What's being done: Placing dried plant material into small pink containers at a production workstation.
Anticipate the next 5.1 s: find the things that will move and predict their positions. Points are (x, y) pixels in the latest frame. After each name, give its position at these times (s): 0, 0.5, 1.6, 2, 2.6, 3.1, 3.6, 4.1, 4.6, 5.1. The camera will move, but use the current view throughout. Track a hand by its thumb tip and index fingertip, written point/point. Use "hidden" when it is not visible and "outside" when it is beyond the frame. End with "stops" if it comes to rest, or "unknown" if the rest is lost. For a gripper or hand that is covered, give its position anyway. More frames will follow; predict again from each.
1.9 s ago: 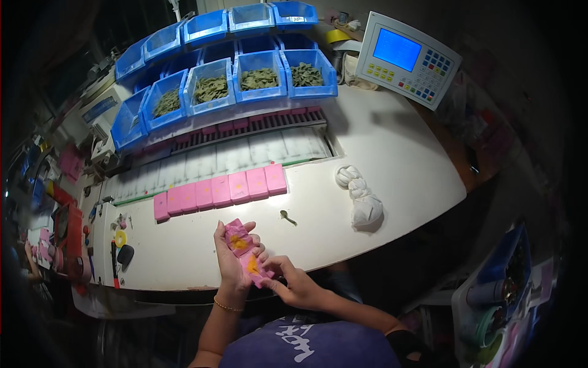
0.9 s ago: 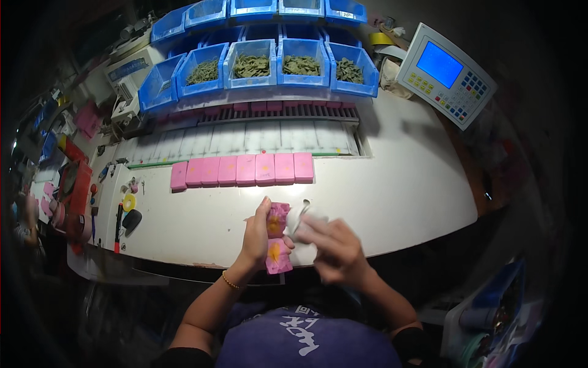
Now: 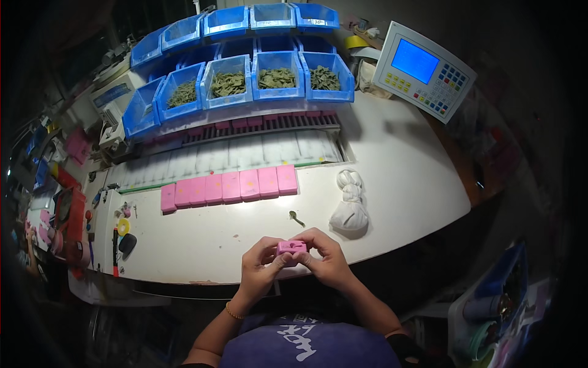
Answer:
pink rubber mold: (291, 249) (284, 249) (257, 245) (205, 147) (183, 157) stops
pink rubber mold: (287, 179) (287, 179) (287, 179) (287, 179) (292, 191) (278, 249) (283, 246) (286, 263) (270, 244) (249, 241)
green leaf-shaped piece with stem: hidden hidden hidden hidden hidden hidden (293, 241) (290, 236) (288, 232) (286, 227)
left hand: (287, 253)/(284, 244) (281, 254)/(280, 243) (260, 253)/(250, 230) (218, 151)/(207, 144) (249, 232)/(260, 228) (281, 264)/(276, 241) (276, 256)/(261, 232) (276, 264)/(277, 242) (244, 228)/(274, 232) (224, 211)/(251, 214)
right hand: (293, 257)/(292, 243) (289, 258)/(289, 245) (311, 240)/(313, 237) (303, 244)/(307, 242) (283, 212)/(287, 181) (278, 256)/(266, 244) (309, 234)/(289, 242) (287, 236)/(278, 242) (266, 256)/(278, 248) (294, 228)/(305, 222)

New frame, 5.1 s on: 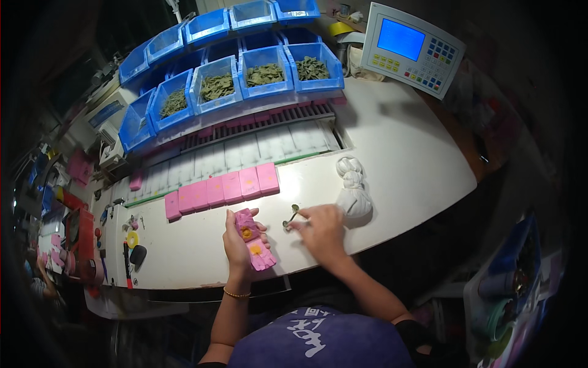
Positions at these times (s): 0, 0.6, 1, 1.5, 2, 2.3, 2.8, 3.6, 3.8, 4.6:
pink rubber mold: (254, 239) (261, 249) (256, 248) (283, 250) (287, 254) (237, 247) (203, 146) (119, 189) stops
pink rubber mold: (267, 178) (267, 178) (267, 178) (267, 178) (267, 178) (267, 178) (267, 178) (294, 232) (294, 236) (298, 243)
knotted white cloth pouch: (354, 192) (282, 236) (275, 254) (368, 199) stops
left hand: (227, 212)/(255, 212) (240, 214)/(270, 220) (237, 215)/(269, 220) (263, 229)/(288, 238) (285, 255)/(283, 245) (246, 253)/(234, 237) (214, 149)/(205, 143) (305, 253)/(293, 210) (301, 253)/(295, 222) (303, 264)/(290, 247)
right hand: (298, 222)/(308, 215) (291, 255)/(270, 251) (295, 272)/(268, 262) (297, 248)/(295, 229) (292, 261)/(292, 244) (303, 245)/(304, 231) (306, 240)/(305, 234) (305, 229)/(291, 222) (308, 228)/(292, 219) (308, 219)/(292, 228)

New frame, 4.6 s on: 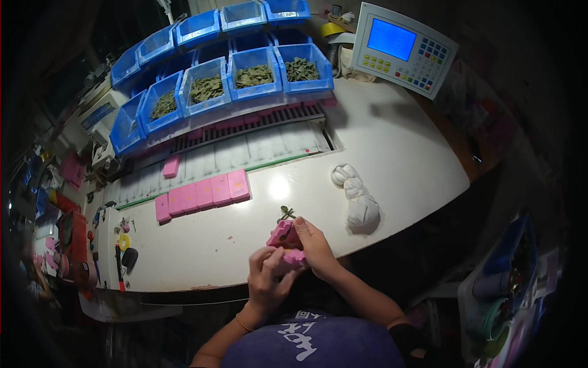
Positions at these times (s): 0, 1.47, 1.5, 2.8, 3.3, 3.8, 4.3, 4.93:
pink rubber mold: (288, 245) (274, 258) (273, 257) (256, 264) (242, 238) (268, 252) (213, 242) (198, 155)
knotted white cloth pouch: (358, 200) (358, 200) (358, 200) (273, 227) (326, 213) (349, 205) stops
green leaf-shaped piece with stem: (288, 239) (289, 221) (289, 221) hidden hidden hidden hidden hidden
left hand: (293, 266)/(280, 249) (272, 262)/(262, 267) (271, 262)/(261, 267) (237, 230)/(269, 243) (229, 225)/(260, 235) (281, 257)/(275, 248) (234, 246)/(223, 231) (216, 156)/(203, 146)
right hand: (298, 220)/(282, 230) (290, 240)/(294, 223) (289, 249)/(291, 230) (291, 254)/(265, 236) (333, 240)/(314, 216) (284, 258)/(281, 242) (286, 259)/(284, 237) (291, 256)/(288, 249)

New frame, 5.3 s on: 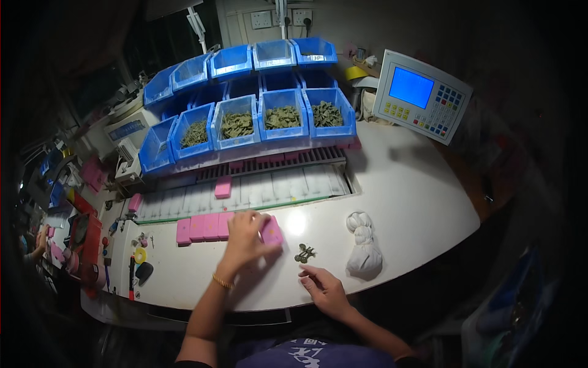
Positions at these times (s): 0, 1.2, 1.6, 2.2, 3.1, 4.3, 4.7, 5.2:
pink rubber mold: (270, 232) (287, 284) (265, 290) (275, 289) (256, 293) (262, 274) (282, 271) (260, 279)
knotted white cloth pouch: (364, 246) (364, 246) (364, 246) (364, 246) (364, 246) (306, 300) (366, 255) (366, 255)
green leaf-shaped piece with stem: hidden (289, 278) hidden hidden (291, 255) stops
left hand: (278, 247)/(269, 218) (303, 306)/(284, 291) (261, 286)/(254, 287) (278, 295)/(272, 300) (225, 266)/(259, 263) (245, 248)/(269, 253) (274, 273)/(281, 258) (229, 268)/(226, 247)
right hand: (302, 283)/(301, 269) (298, 263)/(284, 271) (267, 286)/(271, 277) (287, 298)/(286, 291) (298, 291)/(299, 285) (327, 313)/(298, 300) (311, 282)/(308, 261) (285, 301)/(285, 270)

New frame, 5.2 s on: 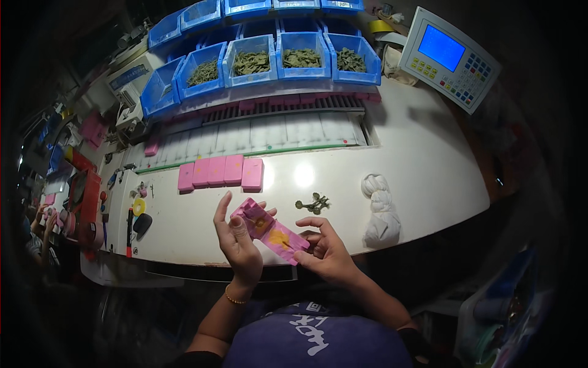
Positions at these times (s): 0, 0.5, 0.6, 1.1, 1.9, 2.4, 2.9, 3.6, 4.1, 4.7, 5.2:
pink rubber mold: (269, 231) (254, 230) (250, 223) (253, 221) (252, 231) (265, 239) (307, 250) (305, 255) (311, 252) (303, 246) (231, 220)
left hand: (234, 217)/(231, 194) (231, 234)/(213, 214) (234, 235)/(223, 219) (246, 237)/(247, 227) (222, 198)/(265, 194) (241, 197)/(284, 198) (301, 249)/(294, 232) (294, 253)/(298, 239) (299, 253)/(299, 238) (295, 248)/(295, 233) (236, 231)/(231, 208)
right hand: (294, 257)/(295, 222) (288, 249)/(281, 224) (293, 243)/(281, 219) (299, 237)/(289, 218) (293, 251)/(285, 237) (297, 257)/(300, 232) (301, 252)/(301, 230) (309, 262)/(313, 251) (305, 258)/(305, 241) (313, 253)/(322, 244) (350, 228)/(350, 228)

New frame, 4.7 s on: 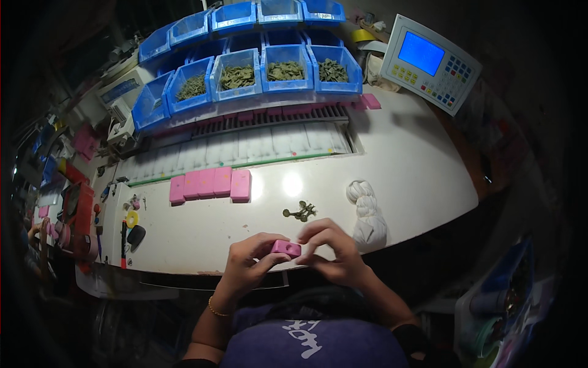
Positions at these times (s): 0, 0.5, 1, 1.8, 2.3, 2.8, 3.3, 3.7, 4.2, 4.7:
pink rubber mold: (286, 248) (221, 229) (211, 139) (127, 164) stops
pink rubber mold: (240, 185) (240, 185) (240, 185) (259, 213) (275, 243) (259, 239) (260, 248) (266, 242) (267, 233) (270, 233)
green leaf-shaped piece with stem: hidden hidden hidden hidden hidden (249, 235) (253, 234) (265, 239) (269, 244) (275, 243)
left hand: (283, 255)/(283, 240) (227, 241)/(222, 219) (218, 145)/(208, 134) (266, 221)/(256, 204) (276, 255)/(271, 233) (242, 237)/(252, 221) (230, 219)/(266, 220) (246, 231)/(265, 238) (255, 233)/(268, 233) (258, 233)/(271, 230)
right hand: (300, 258)/(308, 249) (337, 234)/(337, 234) (329, 238)/(334, 236) (321, 237)/(319, 230) (264, 254)/(269, 227) (279, 256)/(278, 233) (280, 263)/(280, 256) (268, 250)/(272, 246) stops

